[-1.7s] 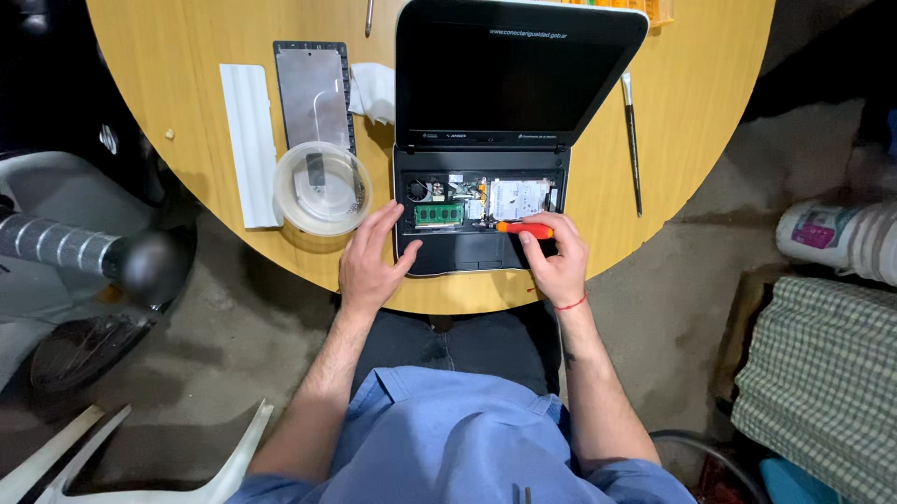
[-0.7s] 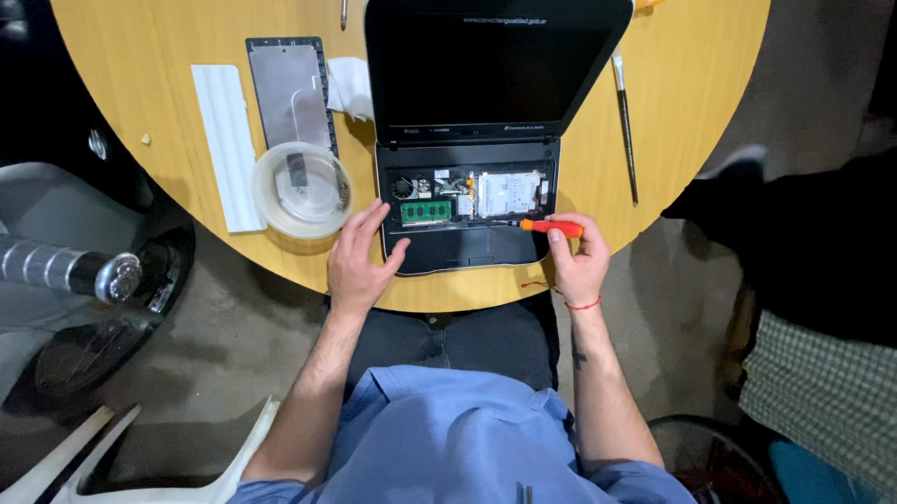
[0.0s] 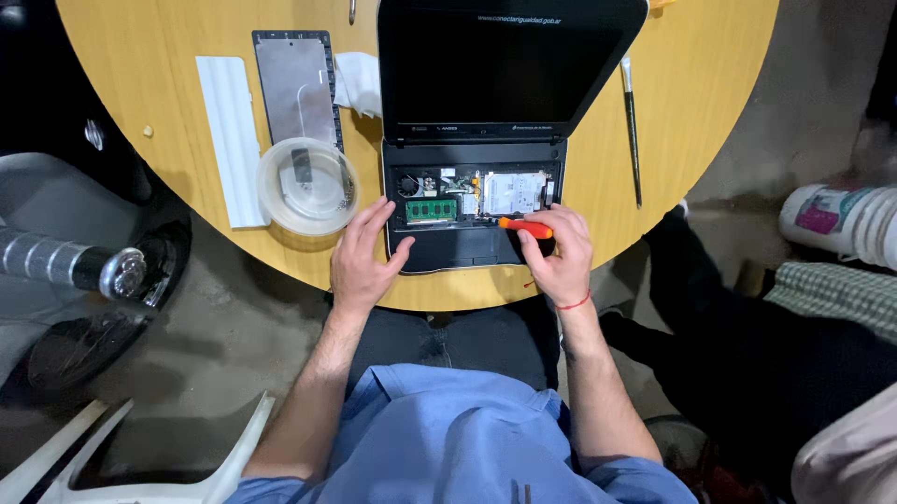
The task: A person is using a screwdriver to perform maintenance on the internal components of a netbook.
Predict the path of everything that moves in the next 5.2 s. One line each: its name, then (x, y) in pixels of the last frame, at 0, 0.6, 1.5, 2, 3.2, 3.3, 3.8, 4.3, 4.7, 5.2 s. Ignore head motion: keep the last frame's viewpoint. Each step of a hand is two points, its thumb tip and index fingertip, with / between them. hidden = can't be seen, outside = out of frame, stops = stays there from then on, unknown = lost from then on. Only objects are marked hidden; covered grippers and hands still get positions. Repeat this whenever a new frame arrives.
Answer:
red and orange screwdriver: (521, 225) (516, 226) (487, 213) (488, 220) (516, 224) (535, 213) (588, 179) stops
clear round plastic container: (308, 188) (308, 188) (308, 188) (308, 188) (394, 224) (424, 238) (440, 252) stops
left hand: (412, 239)/(394, 206) (411, 238)/(393, 205) (425, 244)/(407, 206) (411, 230)/(413, 229) (361, 229)/(354, 205) (390, 236)/(386, 209) (352, 237)/(371, 215) (367, 236)/(383, 214) (376, 239)/(385, 212) (378, 235)/(386, 210)
right hand: (519, 229)/(527, 221) (512, 229)/(519, 220) (496, 211)/(495, 198) (499, 216)/(499, 203) (525, 226)/(531, 212) (533, 221)/(549, 205) (584, 179)/(600, 170) (580, 178)/(596, 170) stops

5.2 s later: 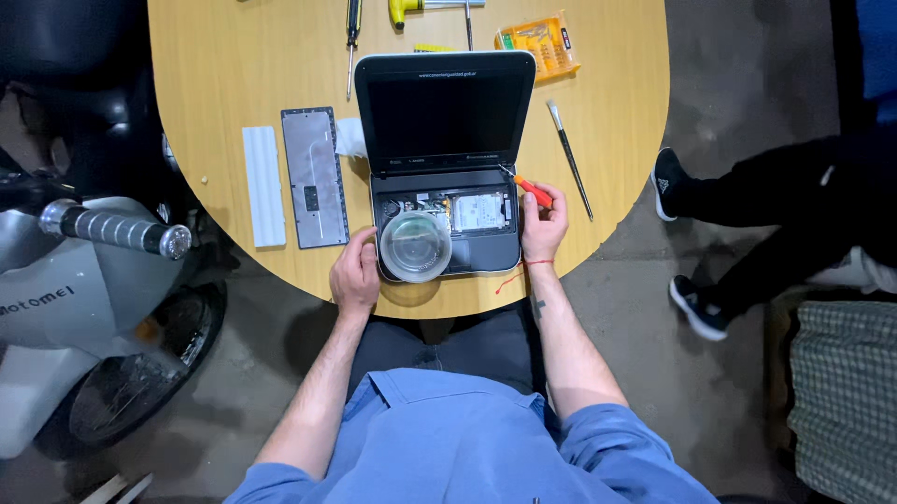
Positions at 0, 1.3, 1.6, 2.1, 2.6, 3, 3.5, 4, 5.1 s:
red and orange screwdriver: (533, 189) (472, 241) (455, 252) (440, 252) (442, 247) (474, 226) (478, 227) (475, 230) (475, 236)
left hand: (368, 241)/(377, 226) (380, 247)/(380, 232) (381, 246)/(383, 232) (385, 249)/(385, 234) (385, 248)/(385, 234) (365, 239)/(370, 231) (419, 243)/(422, 227) (423, 242)/(425, 230) (427, 244)/(423, 236)
right hand: (528, 192)/(539, 183) (468, 247)/(474, 233) (449, 257)/(453, 245) (437, 257)/(439, 246) (438, 251)/(442, 242) (474, 229)/(476, 217) (483, 224)/(484, 214) (479, 228)/(480, 216) (472, 240)/(478, 230)

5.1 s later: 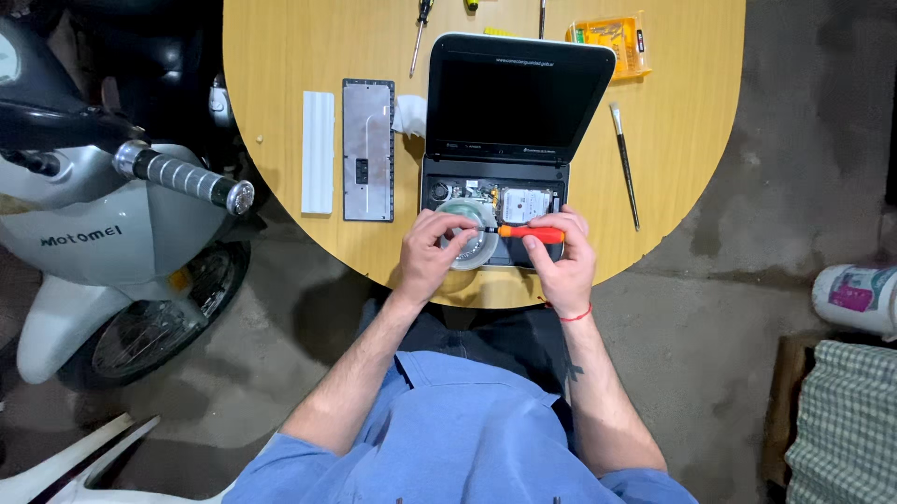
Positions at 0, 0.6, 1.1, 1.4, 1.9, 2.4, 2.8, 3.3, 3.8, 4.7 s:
red and orange screwdriver: (527, 232) (526, 233) (519, 242) (520, 241) (527, 237) (554, 228) (543, 228) (525, 225) (523, 224) (542, 220)
clear round plastic container: (464, 232) (464, 232) (464, 232) (464, 232) (464, 232) (452, 230) (396, 188) (375, 176) stops
left hand: (479, 234)/(476, 226) (474, 230)/(473, 225) (477, 230)/(479, 231) (477, 232)/(477, 233) (480, 231)/(481, 221) (425, 221)/(424, 210) (369, 191)/(361, 179) (354, 177)/(328, 160) (425, 218)/(430, 212) (493, 226)/(497, 215)
right hand: (523, 236)/(531, 227) (522, 236)/(532, 227) (514, 246)/(518, 238) (510, 245)/(522, 234) (519, 240)/(530, 230) (549, 232)/(558, 225) (536, 232)/(545, 224) (520, 229)/(526, 220) (518, 228)/(523, 219) (544, 220)/(545, 209)

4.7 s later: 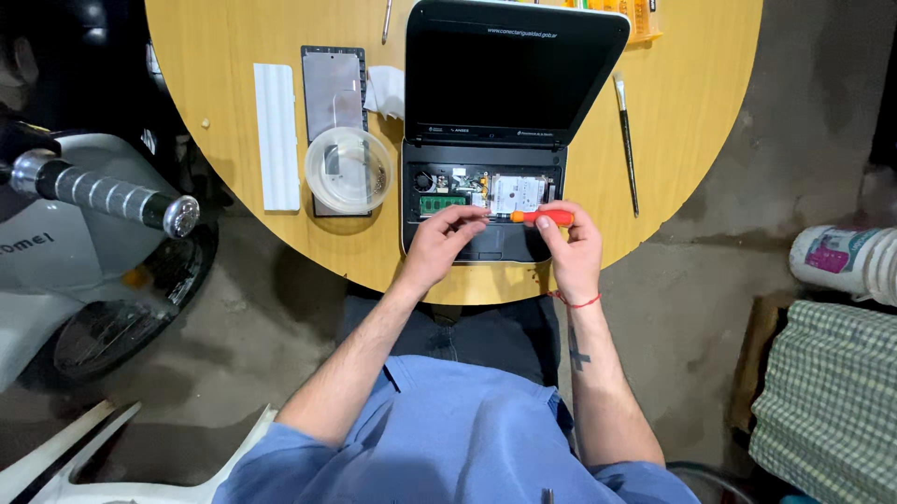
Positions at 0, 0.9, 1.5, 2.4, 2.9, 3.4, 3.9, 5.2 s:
red and orange screwdriver: (537, 217) (527, 230) (528, 228) (535, 219) (517, 221) (514, 220) stops
left hand: (484, 224)/(488, 212) (475, 218)/(479, 216) (476, 221)/(481, 217) (469, 217)/(467, 202) (461, 224)/(464, 209) stops
right hand: (539, 217)/(541, 205) (522, 234)/(529, 223) (519, 237)/(530, 221) (522, 224)/(533, 214) (507, 224)/(514, 216) (505, 225)/(512, 216) (502, 225)/(510, 215) (501, 228)/(505, 220)

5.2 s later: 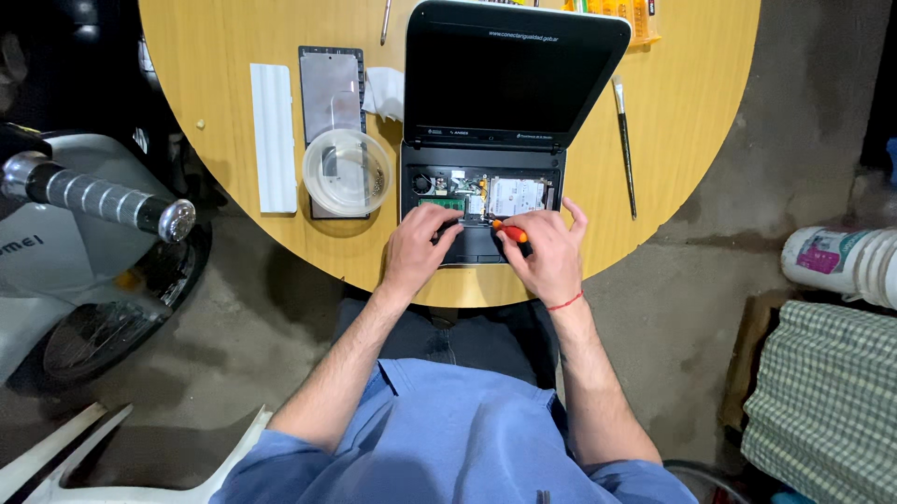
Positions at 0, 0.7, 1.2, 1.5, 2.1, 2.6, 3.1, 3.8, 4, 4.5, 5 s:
red and orange screwdriver: (509, 230) (510, 229) (510, 226) (510, 224) (530, 222) (534, 223) (533, 224) (532, 223) (534, 223) (534, 225) (524, 232)
left hand: (460, 226)/(463, 215) (460, 227)/(463, 216) (473, 226)/(472, 223) (475, 226)/(475, 221) (476, 224)/(483, 211) (480, 222)/(483, 217) (479, 225)/(487, 220) (487, 229)/(487, 217) (484, 227)/(483, 220) stops
right hand: (501, 232)/(505, 225) (502, 231)/(505, 223) (501, 227)/(506, 221) (502, 226)/(508, 220) (523, 224)/(529, 217) (525, 225)/(532, 217) (524, 226)/(531, 219) (525, 227)/(533, 220) (525, 226)/(532, 219) (524, 228)/(533, 221) (514, 237)/(521, 226)

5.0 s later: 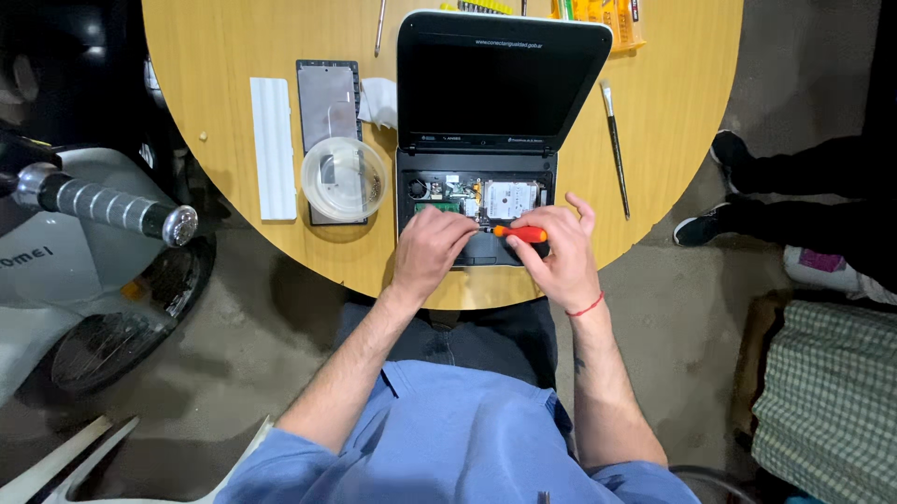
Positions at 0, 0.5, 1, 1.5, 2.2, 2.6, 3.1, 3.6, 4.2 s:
red and orange screwdriver: (517, 232) (515, 231) (514, 233) (517, 231) (518, 227) (511, 225) (508, 224) (507, 224) (530, 219)
right hand: (507, 238)/(513, 227) (502, 238)/(513, 225) (501, 239)/(511, 227) (503, 237)/(516, 227) (505, 230)/(517, 221) (499, 228)/(510, 220) (498, 227)/(507, 220) (497, 227)/(507, 219) (524, 220)/(527, 212)

